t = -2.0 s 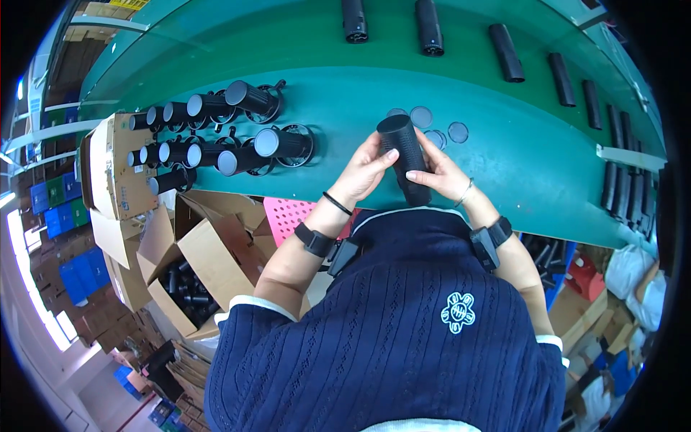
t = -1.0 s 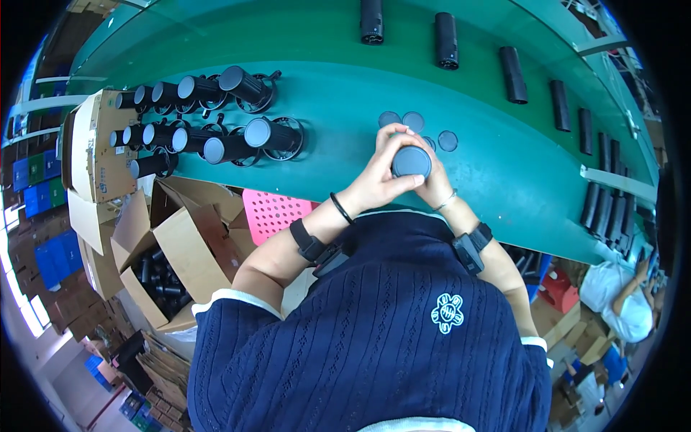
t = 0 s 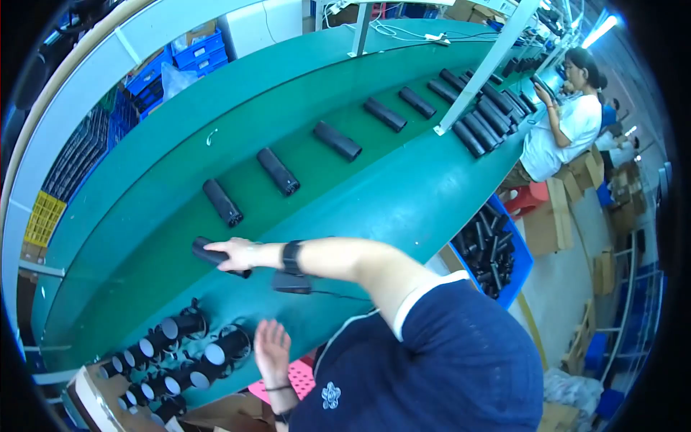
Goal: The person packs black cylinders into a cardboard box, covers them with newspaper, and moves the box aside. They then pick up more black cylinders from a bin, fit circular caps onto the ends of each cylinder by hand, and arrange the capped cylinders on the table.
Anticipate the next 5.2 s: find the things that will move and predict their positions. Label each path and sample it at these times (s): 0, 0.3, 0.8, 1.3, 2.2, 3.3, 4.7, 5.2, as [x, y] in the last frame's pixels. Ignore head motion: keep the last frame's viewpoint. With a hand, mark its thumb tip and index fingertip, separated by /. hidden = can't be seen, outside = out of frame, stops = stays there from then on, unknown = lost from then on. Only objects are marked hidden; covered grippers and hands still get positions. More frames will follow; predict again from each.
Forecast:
black perforated cylinder: [221, 257] [197, 229] [222, 110] stops
newspaper sheet: hidden [440, 296] [440, 296] [440, 296] [418, 287] outside outside outside
left hand: [256, 333]/[264, 321] [275, 356]/[278, 349] [302, 324]/[306, 319] [415, 333]/[417, 332] [384, 338]/[384, 335] [398, 282]/[397, 278] [404, 413]/[404, 409] [394, 425]/[393, 422]
right hand: [222, 270]/[209, 248] [213, 252]/[191, 236] [347, 282]/[340, 274] [428, 359]/[428, 354] [420, 308]/[428, 319] outside outside outside

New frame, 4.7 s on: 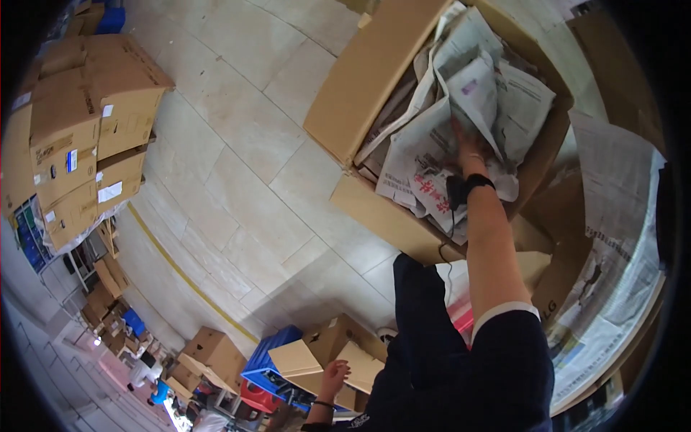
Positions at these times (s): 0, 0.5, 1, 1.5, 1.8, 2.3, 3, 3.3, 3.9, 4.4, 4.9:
newspaper sheet: [459, 135] [456, 120] [453, 129] hidden hidden hidden hidden hidden hidden hidden hidden
left hand: [346, 364]/[346, 360] [353, 352]/[355, 348] [367, 349]/[368, 345] [360, 400]/[360, 395] [363, 418]/[366, 415] [365, 422]/[365, 420] [372, 386]/[377, 385] [377, 380]/[385, 383] [384, 380]/[387, 384] [370, 385]/[373, 381] [375, 381]/[381, 380]
right hand: [447, 163]/[453, 117] [474, 191]/[477, 154] [483, 179]/[478, 163] [320, 315]/[313, 307] [329, 389]/[325, 383] [358, 395]/[356, 388] [329, 354]/[325, 346] [327, 339]/[314, 333] [349, 370]/[340, 365] [337, 359]/[325, 353] [353, 369]/[342, 352]

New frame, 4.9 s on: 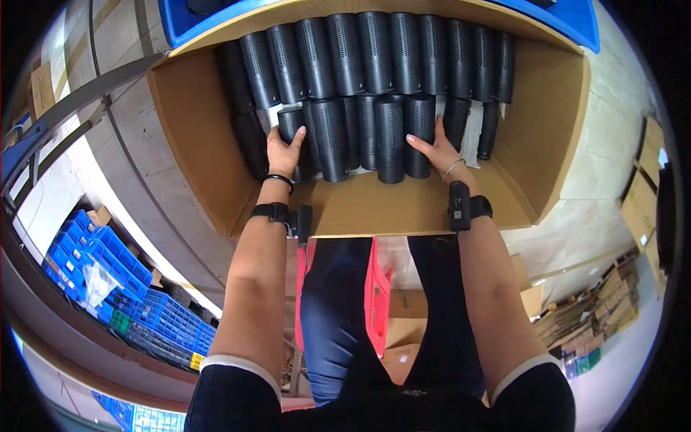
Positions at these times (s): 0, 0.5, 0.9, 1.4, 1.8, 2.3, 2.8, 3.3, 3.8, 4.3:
bunch of black cylinders: [365, 138] [372, 143] [375, 149] [382, 153] [377, 155] [394, 167] [401, 365] outside outside [114, 418]
black perforated cylinder: hidden hidden [360, 160] [366, 172] [332, 183] [345, 196] [341, 332] [282, 431] outside [166, 421]
left hand: [304, 127]/[287, 126] [334, 143]/[302, 112] [345, 142]/[338, 121] [347, 144]/[362, 139] [355, 149]/[347, 124] [367, 164]/[364, 134] [354, 367]/[368, 302] outside outside/[158, 418] [132, 410]/[123, 374]
right hand: [413, 140]/[443, 117] [424, 145]/[425, 112] [421, 151]/[410, 123] [425, 159]/[408, 131] [421, 150]/[400, 134] [439, 163]/[420, 142] [471, 280]/[442, 255] outside/[344, 411] [130, 411]/[142, 385] [93, 373]/[105, 346]

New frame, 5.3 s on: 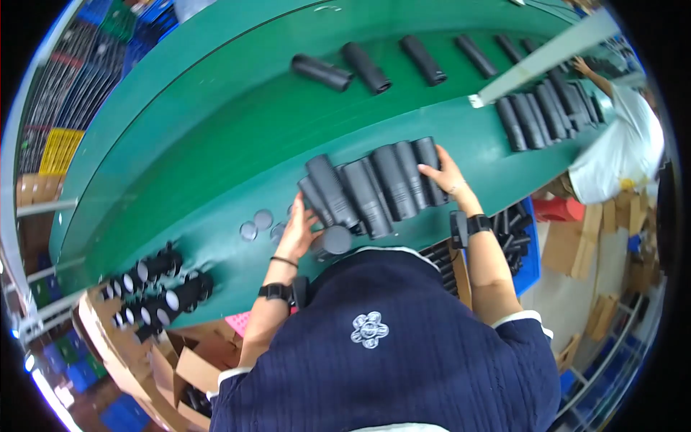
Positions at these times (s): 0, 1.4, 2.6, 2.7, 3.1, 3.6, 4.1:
bunch of black cylinders: [375, 189] [386, 181] [402, 171] stops
black perforated cylinder: [331, 191] [276, 225] [474, 255] [475, 250] [200, 380] [203, 343] [168, 397]
black perforated cylinder: [333, 242] [333, 242] [333, 242] [333, 242] [333, 242] [353, 245] [338, 258]
left hand: [298, 200]/[300, 196] [324, 209]/[289, 190] [323, 221]/[302, 191] [319, 222]/[296, 194] [328, 215]/[302, 180] [285, 240]/[272, 210] [294, 278]/[269, 252]
right hand: [419, 169]/[433, 144] [467, 156]/[475, 128] [372, 190]/[379, 150] [364, 195]/[370, 149] [332, 219]/[324, 179] [368, 247]/[354, 225] [300, 247]/[296, 241]

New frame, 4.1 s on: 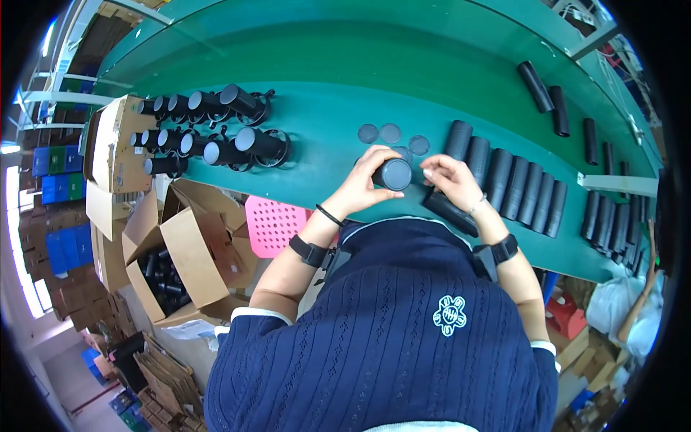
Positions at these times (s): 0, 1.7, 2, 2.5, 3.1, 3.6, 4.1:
black perforated cylinder: [391, 174] [319, 150] [324, 151] [352, 126] [481, 67] [479, 73] [479, 73]
black perforated cylinder: [455, 146] [455, 146] [455, 146] [455, 146] [455, 146] [451, 152] [409, 142]
dark round cap: hidden [364, 163] [372, 172] [385, 159] hidden hidden hidden
left hand: [402, 197]/[400, 159] [374, 185]/[366, 153] [379, 189]/[370, 159] [393, 177]/[378, 133] [357, 138]/[360, 129] [468, 280]/[507, 288] [385, 144]/[381, 114]
right hand: [425, 175]/[423, 169] [368, 185]/[364, 148] [378, 192]/[373, 156] [386, 178]/[386, 138] [476, 95]/[486, 73] [443, 153]/[476, 119] [402, 162]/[423, 125]

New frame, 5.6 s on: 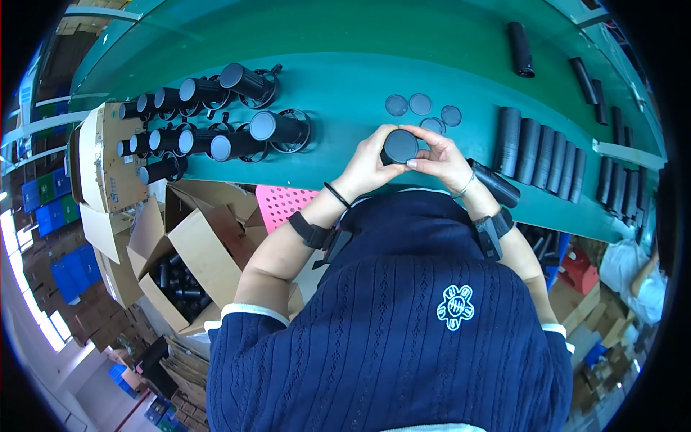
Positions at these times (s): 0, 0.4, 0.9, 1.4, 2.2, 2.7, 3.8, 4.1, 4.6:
dark round cap: [401, 146] [403, 144] [412, 133] [409, 142] [405, 147] [401, 137] [404, 150] [407, 150] [410, 141]
left hand: [409, 167]/[402, 131] [414, 163]/[407, 128] [418, 160]/[411, 126] [415, 164]/[411, 125] [407, 166]/[400, 124] [414, 158]/[401, 114] [408, 169]/[397, 134] [408, 171]/[400, 134] [410, 166]/[401, 122]
right hand: [412, 158]/[402, 129] [411, 159]/[403, 123] [415, 153]/[411, 116] [414, 159]/[409, 120] [415, 139]/[408, 126] [411, 130]/[403, 117] [403, 169]/[402, 126] [406, 170]/[404, 128] [401, 167]/[404, 118]

